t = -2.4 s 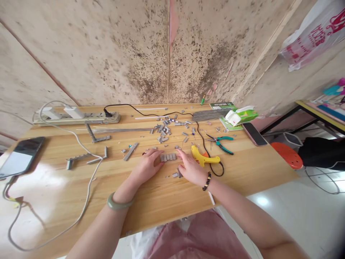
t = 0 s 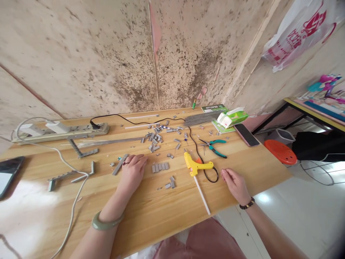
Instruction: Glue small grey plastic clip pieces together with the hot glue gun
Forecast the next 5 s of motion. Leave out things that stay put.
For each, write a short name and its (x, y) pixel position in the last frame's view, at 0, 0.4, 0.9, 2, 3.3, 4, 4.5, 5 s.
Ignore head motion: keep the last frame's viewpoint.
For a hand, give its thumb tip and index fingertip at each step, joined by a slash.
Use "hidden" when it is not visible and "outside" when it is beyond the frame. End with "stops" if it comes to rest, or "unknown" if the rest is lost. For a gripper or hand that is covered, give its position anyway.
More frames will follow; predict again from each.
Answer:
long grey plastic strip: (120, 165) (120, 165) (115, 171) (126, 156) (155, 176) (127, 157) (114, 154) (130, 156)
small grey clip piece: hidden hidden hidden hidden (161, 185) (159, 186) (131, 176) (130, 176)
left hand: (145, 162)/(149, 159) (142, 165)/(149, 160) (139, 163)/(145, 160) (127, 156)/(125, 151) (157, 178)/(162, 171) (133, 158)/(134, 156) (120, 155)/(121, 148) (141, 162)/(140, 157)
right hand: (223, 171)/(224, 179) (223, 171)/(223, 178) (222, 172)/(223, 178) (222, 171)/(224, 179) (162, 186)/(159, 177) (159, 186)/(159, 179) (133, 177)/(129, 172) (153, 175)/(152, 166)

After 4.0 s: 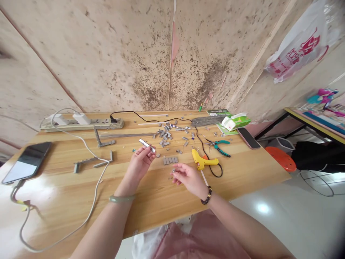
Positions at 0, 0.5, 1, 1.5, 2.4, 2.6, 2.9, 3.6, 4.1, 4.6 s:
long grey plastic strip: (147, 145) (137, 142) (151, 144) (181, 171) (187, 192) (186, 193) (186, 187) (187, 181) (171, 158) (170, 158)
small grey clip piece: (174, 172) (146, 164) stops
left hand: (151, 148)/(151, 147) (140, 144)/(140, 139) (157, 151)/(156, 148) (181, 176)/(184, 172) (160, 156)/(162, 157) (168, 162)/(169, 164) (176, 171)/(177, 173) (186, 187)/(190, 175) (171, 164)/(171, 160) (171, 164)/(171, 160)
right hand: (172, 173)/(171, 168) (147, 166)/(143, 162) (167, 164)/(164, 157) (181, 176)/(180, 170) (188, 195)/(187, 193) (187, 196)/(186, 192) (187, 189)/(186, 186) (189, 186)/(189, 179) (187, 179)/(183, 175) (185, 166)/(185, 169)

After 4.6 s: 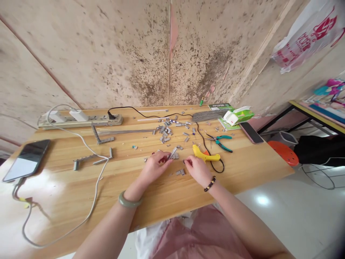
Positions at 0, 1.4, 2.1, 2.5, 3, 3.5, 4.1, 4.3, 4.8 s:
small grey clip piece: hidden (186, 192) (190, 174) (185, 183) (191, 169) (183, 174) (192, 161) (188, 159) (187, 157)
left hand: (171, 160)/(171, 156) (171, 160)/(172, 157) (171, 160)/(172, 157) (171, 160)/(172, 156) (171, 160)/(172, 156) (171, 160)/(172, 157) (174, 162)/(175, 160) stops
right hand: (186, 162)/(186, 165) (188, 187)/(186, 184) (190, 178)/(190, 177) (188, 170)/(188, 172) (192, 167)/(189, 170) (182, 171)/(180, 176) (190, 158)/(191, 163) (186, 157)/(187, 163) (187, 154)/(188, 160)

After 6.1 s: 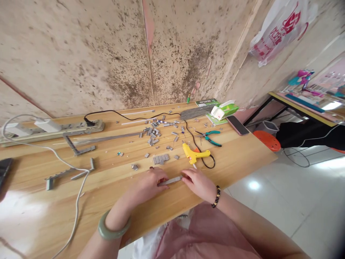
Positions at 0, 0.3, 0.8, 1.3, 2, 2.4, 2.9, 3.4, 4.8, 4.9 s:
yellow hot glue gun: (192, 155) (192, 155) (192, 155) (192, 155) (192, 155) (192, 155) (191, 155) (196, 153) (196, 187) (195, 187)
left hand: (167, 185)/(166, 185) (167, 186)/(165, 187) (167, 174)/(165, 181) (176, 185)/(174, 184) (176, 184)/(173, 185) (158, 162)/(160, 163) (168, 191)/(169, 181) (172, 186)/(172, 181) (164, 187)/(168, 180) (165, 187)/(169, 180)
right hand: (183, 178)/(180, 173) (182, 181)/(179, 180) (181, 183)/(178, 180) (182, 184)/(179, 182) (181, 184)/(178, 182) (190, 177)/(183, 169) (203, 161)/(196, 152) (202, 157)/(198, 149) (195, 192)/(196, 190) (195, 192)/(196, 190)

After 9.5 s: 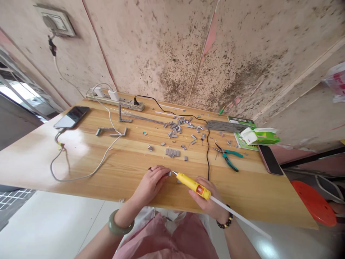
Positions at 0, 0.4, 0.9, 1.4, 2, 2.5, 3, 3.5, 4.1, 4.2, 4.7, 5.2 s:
yellow hot glue gun: (193, 186) (194, 187) (193, 189) (195, 191) (213, 172) (217, 173) stops
right hand: (190, 190)/(193, 192) (191, 191)/(194, 192) (190, 193)/(192, 193) (193, 196)/(194, 194) (218, 175)/(214, 166) (184, 186)/(182, 179) (179, 181)/(178, 179) (179, 180)/(178, 179) (179, 181)/(178, 178) (179, 181)/(178, 178) (179, 180)/(178, 178) (178, 183)/(178, 175)

